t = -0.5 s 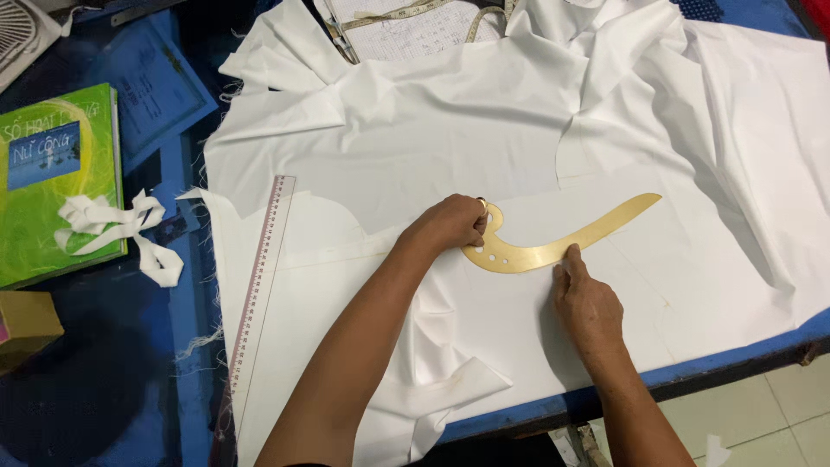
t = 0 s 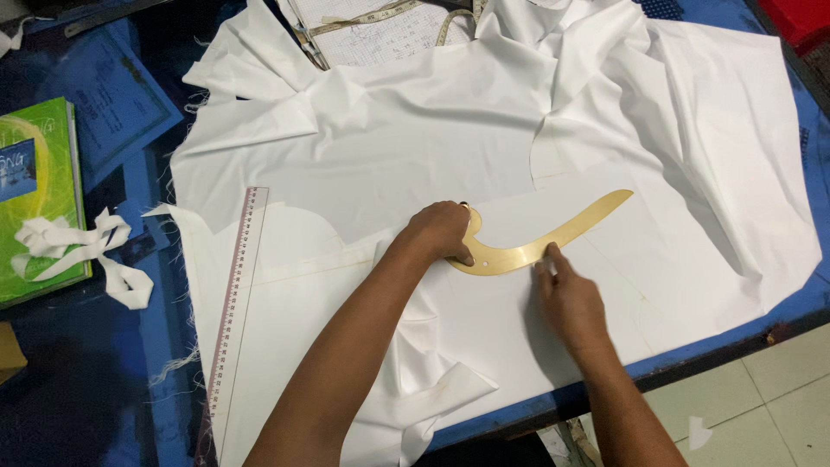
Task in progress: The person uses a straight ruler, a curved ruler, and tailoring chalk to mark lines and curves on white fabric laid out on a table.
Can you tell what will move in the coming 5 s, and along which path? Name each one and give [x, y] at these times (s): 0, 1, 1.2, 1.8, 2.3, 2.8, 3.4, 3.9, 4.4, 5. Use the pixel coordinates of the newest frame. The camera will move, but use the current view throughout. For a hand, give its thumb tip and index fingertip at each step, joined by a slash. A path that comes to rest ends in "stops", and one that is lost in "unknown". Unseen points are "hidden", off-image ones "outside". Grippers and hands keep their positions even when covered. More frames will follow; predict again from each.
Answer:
yellow French curve ruler: [527, 256] [527, 254] [526, 254] [521, 260] [522, 262] [529, 257] [557, 230] [614, 215] [591, 230] [541, 243]
yellow tailor's chalk: [551, 269] [510, 282] [497, 282] [445, 268] [443, 279] [546, 219] [572, 179] [658, 184] [624, 186] [564, 241]
left hand: [467, 261]/[457, 236] [472, 267]/[461, 235] [473, 268]/[462, 235] [470, 255]/[462, 235] [469, 257]/[465, 230] [375, 270]/[363, 279] [333, 374]/[331, 381] [245, 345]/[222, 339] [317, 307]/[293, 293] [518, 297]/[483, 251]
right hand: [547, 266]/[553, 251] [521, 280]/[508, 277] [509, 282]/[497, 279] [451, 269]/[449, 269] [451, 277]/[448, 278] [544, 223]/[555, 216] [567, 189]/[576, 178] [654, 179]/[655, 189] [616, 186]/[620, 193] [560, 241]/[567, 234]

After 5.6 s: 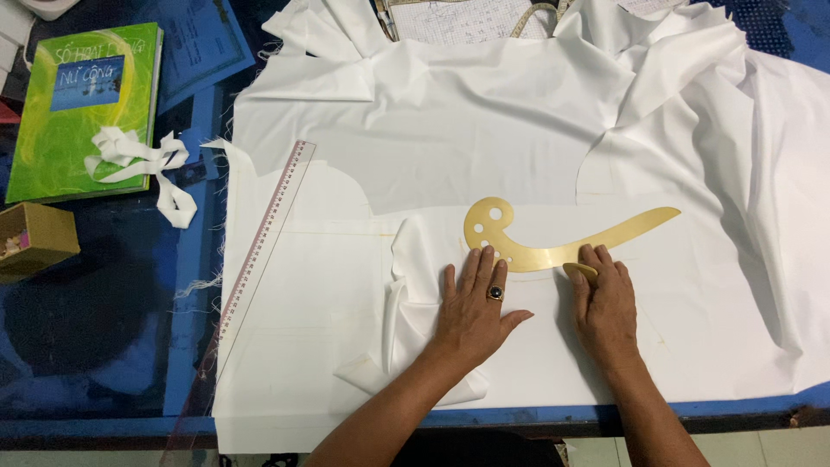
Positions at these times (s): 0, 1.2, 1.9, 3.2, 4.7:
yellow tailor's chalk: [580, 270] [552, 281] [551, 283] [538, 279] [494, 270]
left hand: [530, 313]/[501, 262] [530, 317]/[504, 264] [538, 336]/[508, 282] [491, 257]/[482, 240] [498, 249]/[491, 222]
right hand: [574, 272]/[582, 256] [546, 286]/[558, 268] [546, 287]/[552, 270] [537, 286]/[545, 275] [508, 272]/[504, 271]

